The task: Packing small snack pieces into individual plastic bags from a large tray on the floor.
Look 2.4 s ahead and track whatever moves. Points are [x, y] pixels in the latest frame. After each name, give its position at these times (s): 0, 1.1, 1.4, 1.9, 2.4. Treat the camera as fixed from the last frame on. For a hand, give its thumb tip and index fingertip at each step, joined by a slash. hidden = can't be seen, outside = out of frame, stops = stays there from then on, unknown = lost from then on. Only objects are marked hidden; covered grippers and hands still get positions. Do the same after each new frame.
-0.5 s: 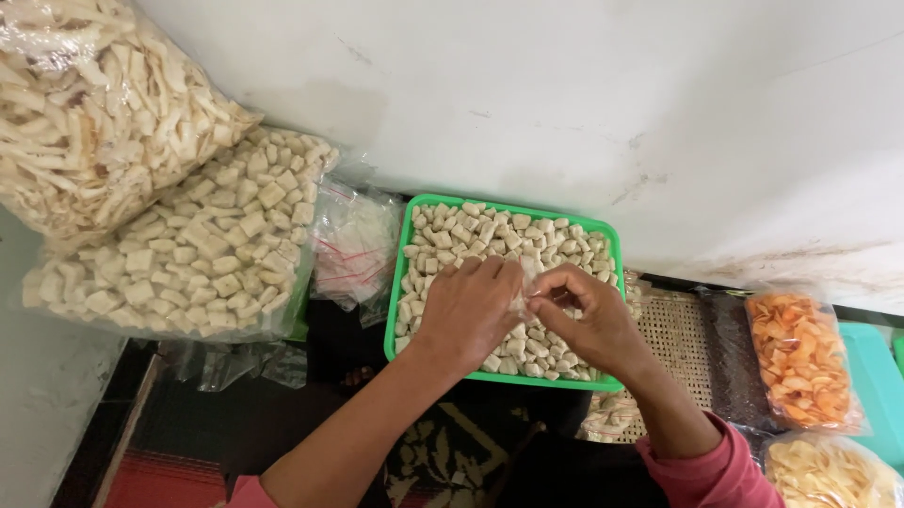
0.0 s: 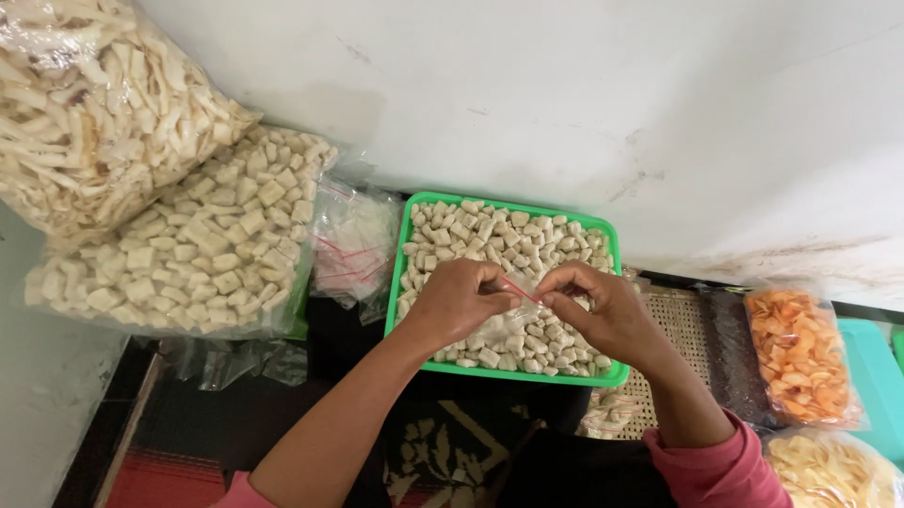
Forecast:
small clear zip bag with red seal: [511, 308] [520, 326] [536, 331] [526, 313] [490, 255]
left hand: [517, 305]/[509, 302] [523, 316]/[533, 295] [514, 320]/[512, 312] [502, 292]/[506, 295] [464, 246]/[464, 246]
right hand: [548, 300]/[542, 293] [543, 325]/[547, 320] [547, 316]/[545, 312] [557, 293]/[543, 276] [496, 329]/[480, 291]

